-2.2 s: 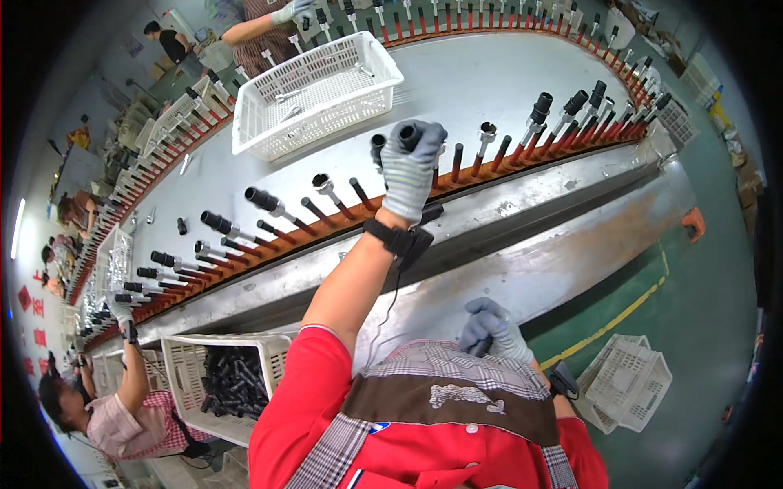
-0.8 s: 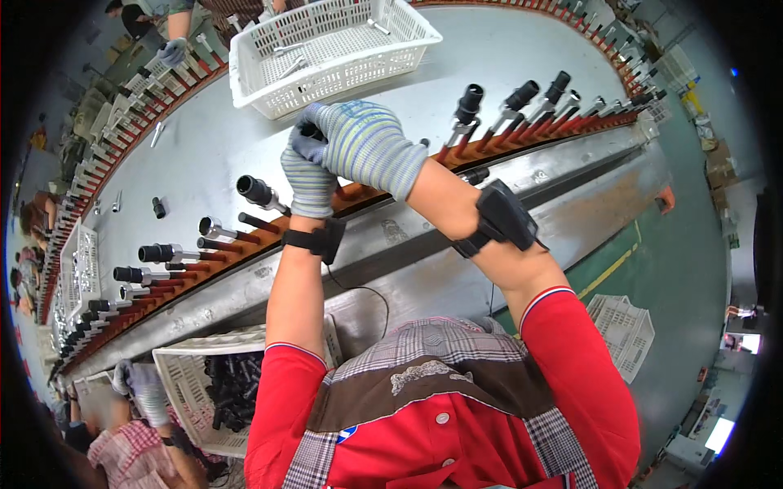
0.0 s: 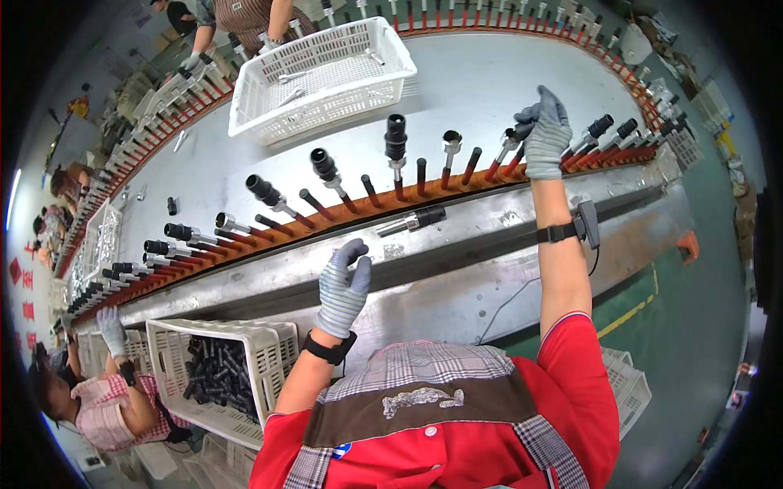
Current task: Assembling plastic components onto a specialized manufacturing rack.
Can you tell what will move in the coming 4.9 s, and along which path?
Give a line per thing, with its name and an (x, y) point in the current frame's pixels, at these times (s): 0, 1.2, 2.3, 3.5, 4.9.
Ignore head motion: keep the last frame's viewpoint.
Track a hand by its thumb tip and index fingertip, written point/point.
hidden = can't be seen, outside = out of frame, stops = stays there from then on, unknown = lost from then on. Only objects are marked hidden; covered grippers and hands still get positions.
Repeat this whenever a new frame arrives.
black plastic connector: (526, 125) (415, 137) (285, 178) (285, 178) hidden
left hand: (363, 259)/(358, 242) (372, 172)/(330, 162) (187, 273)/(172, 262) (265, 343)/(259, 328) (689, 134)/(684, 133)
right hand: (546, 93)/(537, 91) (416, 149)/(433, 109) (445, 107)/(458, 84) (329, 337)/(305, 317) (692, 196)/(684, 199)

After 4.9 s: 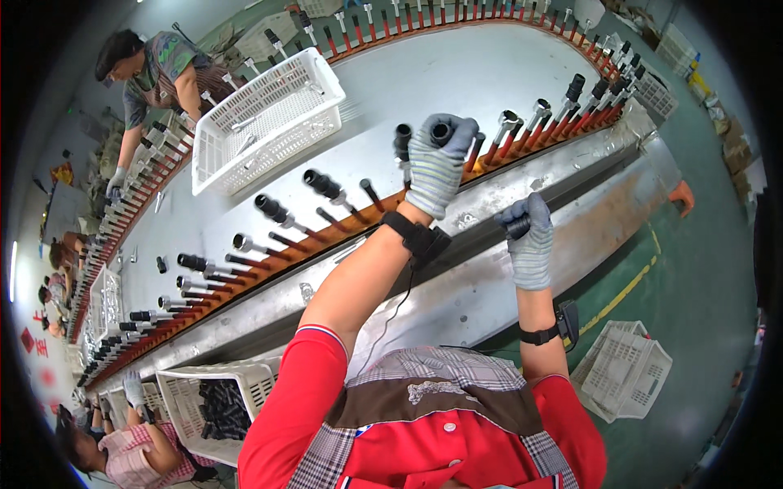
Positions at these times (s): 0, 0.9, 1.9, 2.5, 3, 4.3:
black plastic connector: (440, 132) (409, 140) hidden (382, 155) (382, 155) hidden
black plastic connector: (517, 226) (508, 212) (388, 143) (595, 111) (569, 86) (540, 79)
left hand: (471, 124)/(466, 128) (424, 131)/(417, 138) (384, 143)/(393, 135) (426, 175)/(395, 164) (564, 143)/(563, 134) (602, 146)/(593, 135)
right hand: (538, 198)/(527, 208) (511, 185)/(506, 198) (381, 152)/(381, 140) (599, 96)/(593, 103) (572, 66)/(568, 77) (550, 100)/(540, 79)

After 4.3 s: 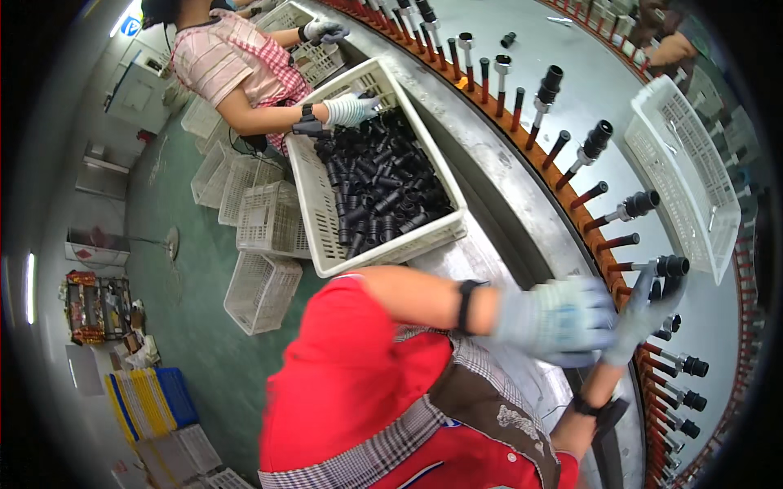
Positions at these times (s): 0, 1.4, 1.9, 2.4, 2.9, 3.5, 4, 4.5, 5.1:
black plastic connector: hidden (483, 372) (564, 471) (696, 448) (694, 439) hidden hidden (684, 448) (684, 448)
black plastic connector: hidden (562, 448) outside outside (632, 487) (688, 446) (683, 443) outside hidden
left hand: (580, 355)/(596, 338) (468, 378)/(491, 361) (550, 482)/(556, 479) (698, 452)/(697, 446) (698, 440)/(694, 436) (699, 420)/(701, 420) (692, 418)/(697, 414) (681, 447)/(693, 438) outside/(671, 488)
right hand: (646, 284)/(671, 268) (560, 459)/(565, 443) outside/(557, 483) outside/(580, 488) (633, 481)/(633, 478) (689, 445)/(695, 442) (682, 439)/(690, 438) unknown

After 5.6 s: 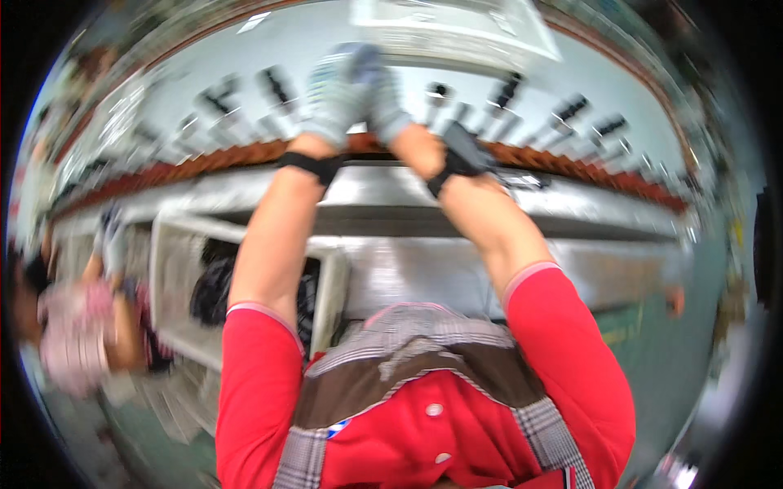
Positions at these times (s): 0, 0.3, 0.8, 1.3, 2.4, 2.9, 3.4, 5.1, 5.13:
black plastic connector: hidden hidden hidden hidden (669, 120) (645, 107) (672, 127) hidden hidden
black plastic connector: hidden hidden hidden hidden (674, 276) (709, 245) (707, 173) hidden hidden
left hand: (377, 66)/(374, 50) (267, 224)/(265, 219) (341, 266)/(338, 259) (343, 245)/(339, 240) (656, 107)/(651, 111) (630, 93)/(618, 87) (660, 203)/(661, 190) (571, 305)/(565, 300) (572, 308)/(566, 303)
right hand: (349, 77)/(347, 73) (415, 149)/(411, 130) (348, 269)/(344, 260) (386, 291)/(386, 278) (678, 256)/(665, 251) (715, 237)/(710, 236) (717, 161)/(712, 161) (595, 270)/(591, 268) (589, 273)/(585, 272)

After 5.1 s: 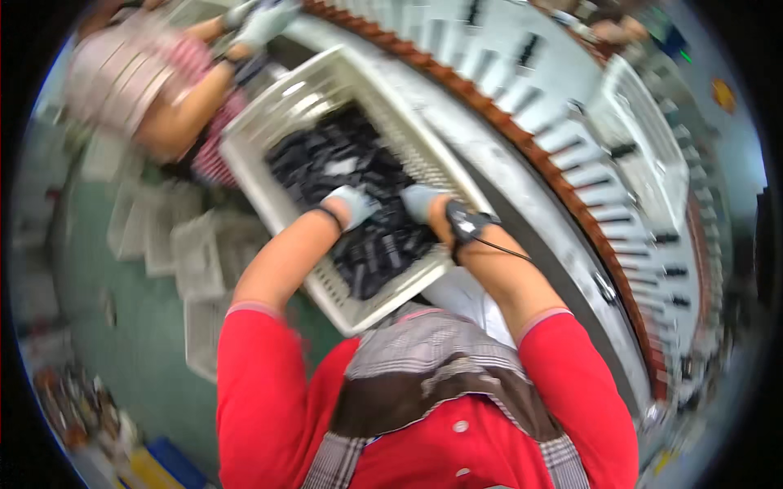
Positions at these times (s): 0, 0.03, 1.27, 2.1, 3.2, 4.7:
black plastic connector: hidden hidden (692, 302) (656, 249) hidden hidden
black plastic connector: hidden hidden (609, 394) (639, 368) hidden hidden
left hand: (361, 214)/(363, 212) (360, 217)/(362, 215) (694, 313)/(690, 310) (660, 255)/(658, 252) (673, 337)/(672, 330) (536, 385)/(531, 373)
right hand: (410, 207)/(409, 206) (403, 208)/(403, 207) (622, 386)/(616, 388) (651, 363)/(646, 361) (637, 326)/(637, 320) (576, 377)/(577, 365)

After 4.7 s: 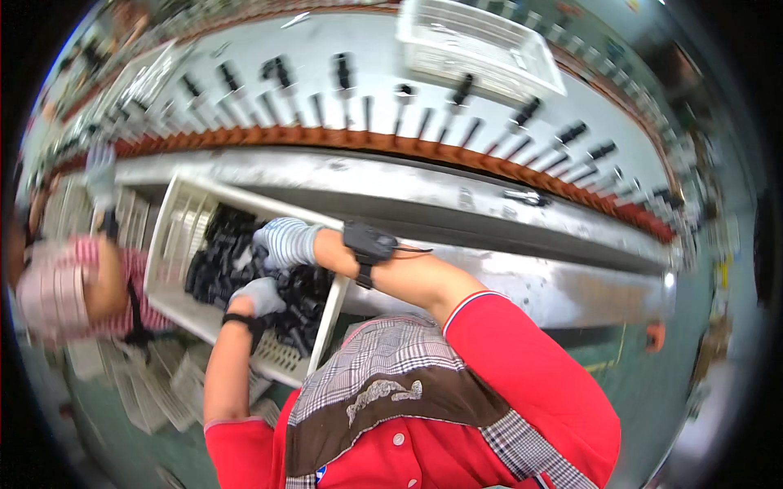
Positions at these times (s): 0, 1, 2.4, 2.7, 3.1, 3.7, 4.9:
black plastic connector: hidden (657, 174) (593, 147) (638, 169) (638, 169) hidden hidden
black plastic connector: hidden (599, 303) (612, 195) (617, 225) (629, 184) hidden hidden
left hand: (281, 304)/(276, 293) (641, 167)/(635, 168) (545, 139)/(538, 132) (564, 190)/(570, 169) (588, 213)/(593, 204) (619, 172)/(612, 170) (484, 333)/(477, 329)
right hand: (273, 264)/(276, 251) (593, 310)/(592, 310) (604, 191)/(605, 180) (624, 219)/(618, 215) (627, 174)/(621, 175) (590, 160)/(590, 160) (441, 259)/(430, 258)

